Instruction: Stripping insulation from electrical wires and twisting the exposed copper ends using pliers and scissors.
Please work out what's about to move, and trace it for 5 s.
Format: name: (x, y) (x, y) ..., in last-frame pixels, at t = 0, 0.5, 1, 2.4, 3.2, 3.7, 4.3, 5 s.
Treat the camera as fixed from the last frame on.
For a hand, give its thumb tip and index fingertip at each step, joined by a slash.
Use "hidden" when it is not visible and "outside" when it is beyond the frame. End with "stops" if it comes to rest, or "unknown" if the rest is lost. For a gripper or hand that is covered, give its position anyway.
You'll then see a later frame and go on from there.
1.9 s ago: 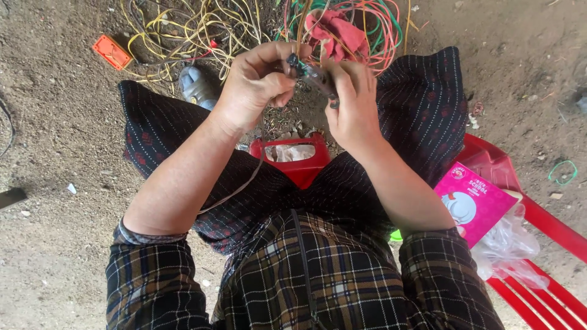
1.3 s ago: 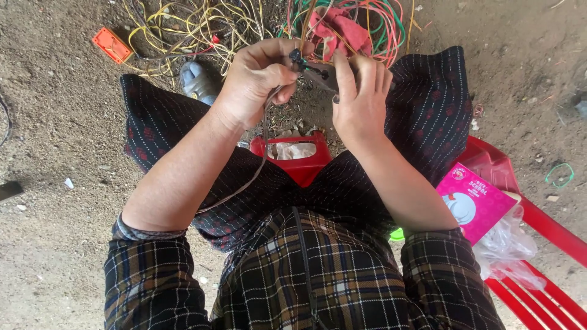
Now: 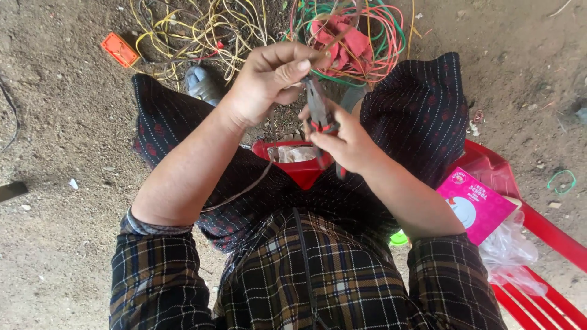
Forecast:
red and black pliers: (322, 124) (314, 147) (314, 168) (312, 166) (340, 91) (335, 87) (324, 103) (332, 118)
brown twin wire with taped splice: (305, 75) (304, 92) (303, 116) (277, 45) (317, 58) (312, 57) (310, 79) (304, 54)
left hand: (308, 65)/(322, 62) (315, 73)/(324, 82) (322, 102)/(327, 113) (299, 29)/(293, 28) (313, 65)/(314, 48) (309, 61)/(317, 48) (324, 51)/(319, 75) (321, 38)/(316, 63)
right hand: (311, 135)/(302, 122) (304, 163)/(294, 148) (313, 188)/(300, 176) (307, 180)/(294, 177) (345, 108)/(355, 61) (343, 99)/(345, 65) (324, 107)/(326, 107) (316, 121)/(314, 119)

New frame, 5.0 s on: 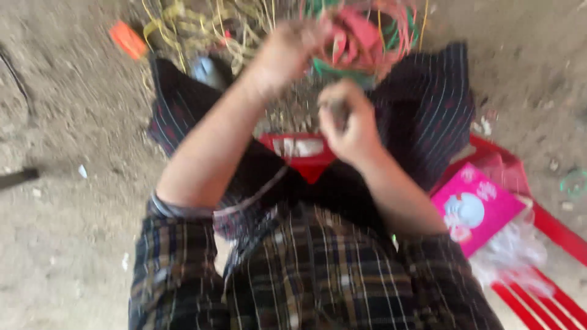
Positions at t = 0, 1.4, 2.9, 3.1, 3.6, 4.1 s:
red and black pliers: (338, 112) (333, 91) (320, 111) (318, 111) (317, 116) (355, 126)
brown twin wire with taped splice: (312, 48) (313, 67) (307, 81) (305, 82) (305, 90) (318, 68)
left hand: (329, 31)/(324, 57) (322, 42)/(310, 68) (327, 53)/(314, 76) (328, 56)/(313, 81) (335, 61)/(314, 84) (334, 43)/(319, 69)
right hand: (322, 115)/(320, 113) (334, 103)/(337, 65) (312, 121)/(311, 119) (310, 119)/(312, 119) (308, 124)/(308, 122) (320, 133)/(313, 127)

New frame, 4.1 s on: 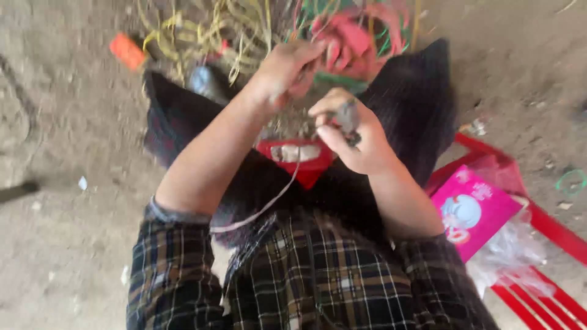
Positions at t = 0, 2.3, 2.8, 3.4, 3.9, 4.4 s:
brown twin wire with taped splice: (310, 66) (224, 8) (226, 22) (226, 32) (126, 49) (217, 39)
scissors with pale green handles: hidden hidden hidden outside outside (340, 37)
left hand: (325, 41)/(311, 66) (218, 5)/(226, 13) (222, 24)/(226, 24) (217, 37)/(221, 25) (129, 65)/(113, 35) (215, 40)/(202, 17)

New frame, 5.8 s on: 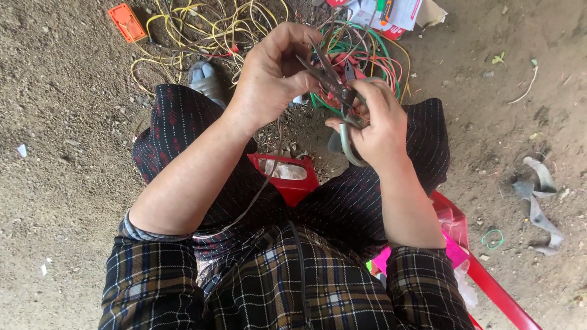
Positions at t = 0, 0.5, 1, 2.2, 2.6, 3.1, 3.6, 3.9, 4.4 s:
brown twin wire with taped splice: (313, 55) (317, 58) (318, 59) (317, 48) (315, 47) (312, 43) (308, 53) (309, 57) (315, 65)
scissors with pale green handles: (346, 97) (350, 102) (365, 116) (363, 125) (358, 124) (336, 129) stops
left hand: (318, 84)/(319, 42) (321, 86)/(323, 45) (317, 81)/(322, 45) (323, 70)/(319, 39) (321, 68)/(318, 40) (316, 62)/(314, 37) (309, 64)/(308, 41) (310, 64)/(308, 47) (318, 70)/(310, 55)
right hand: (325, 125)/(352, 85) (330, 126)/(357, 92) (344, 162)/(362, 89) (395, 144)/(346, 135) (382, 142)/(341, 134) (328, 145)/(322, 128) (376, 136)/(320, 145) (380, 139)/(322, 148) (331, 151)/(334, 121)

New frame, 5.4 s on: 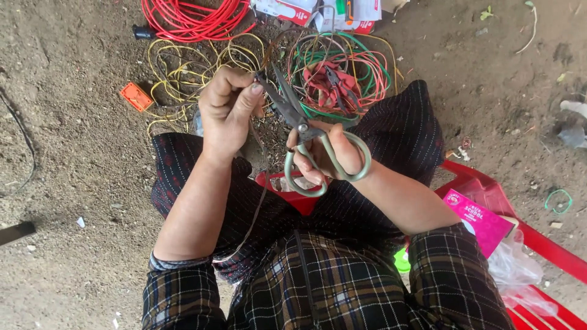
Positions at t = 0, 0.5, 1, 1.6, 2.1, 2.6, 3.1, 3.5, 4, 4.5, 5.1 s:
brown twin wire with taped splice: (260, 76) (251, 76) (251, 79) (243, 79) (244, 81) (246, 80) (246, 80) (247, 82) (256, 71) (245, 69) (257, 74)
scissors with pale green handles: (303, 127) (304, 123) (320, 110) (299, 125) (298, 125) (299, 126) (299, 126) (299, 127) (309, 121) (305, 128) (304, 125)
left hand: (255, 86)/(257, 86) (247, 79)/(250, 82) (255, 84)/(245, 81) (235, 71)/(237, 88) (235, 71)/(240, 87) (238, 69)/(242, 85) (237, 68)/(241, 87) (239, 70)/(242, 88) (249, 81)/(255, 81) (241, 76)/(242, 74) (253, 77)/(251, 81)
right hand: (340, 125)/(287, 142) (338, 123)/(293, 138) (333, 131)/(311, 120) (318, 140)/(291, 135) (319, 133)/(293, 136) (318, 135)/(294, 138) (321, 132)/(295, 138) (323, 132)/(295, 139) (348, 118)/(298, 142) (328, 136)/(297, 141) (327, 128)/(298, 142)

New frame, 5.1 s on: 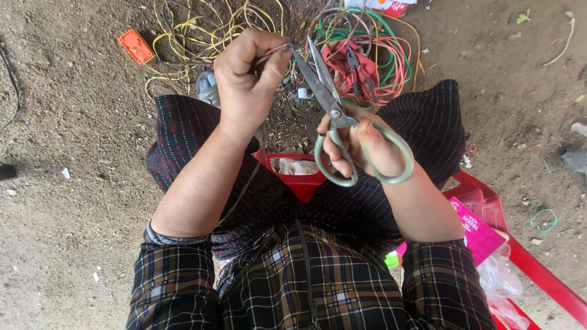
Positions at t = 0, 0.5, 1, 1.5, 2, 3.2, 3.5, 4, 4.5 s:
brown twin wire with taped splice: (292, 46) (291, 49) (303, 51) (301, 46) (286, 40) (284, 48) stops
scissors with pale green handles: (335, 115) (333, 116) (341, 109) (340, 108) (365, 97) (324, 117) (328, 115) (345, 110) (335, 113)
left hand: (285, 50)/(283, 54) (283, 54)/(281, 67) (301, 58)/(292, 65) (298, 54)/(288, 62) (281, 47)/(278, 48) (276, 46)/(273, 50) (274, 45)/(274, 49) (273, 48)/(275, 43) (281, 53)/(278, 51)
right hand: (365, 124)/(321, 131) (364, 119)/(318, 132) (376, 118)/(323, 127) (367, 123)/(323, 126) (382, 127)/(345, 112) (370, 136)/(312, 129) (370, 123)/(312, 129) (385, 113)/(325, 130) (370, 114)/(312, 135)

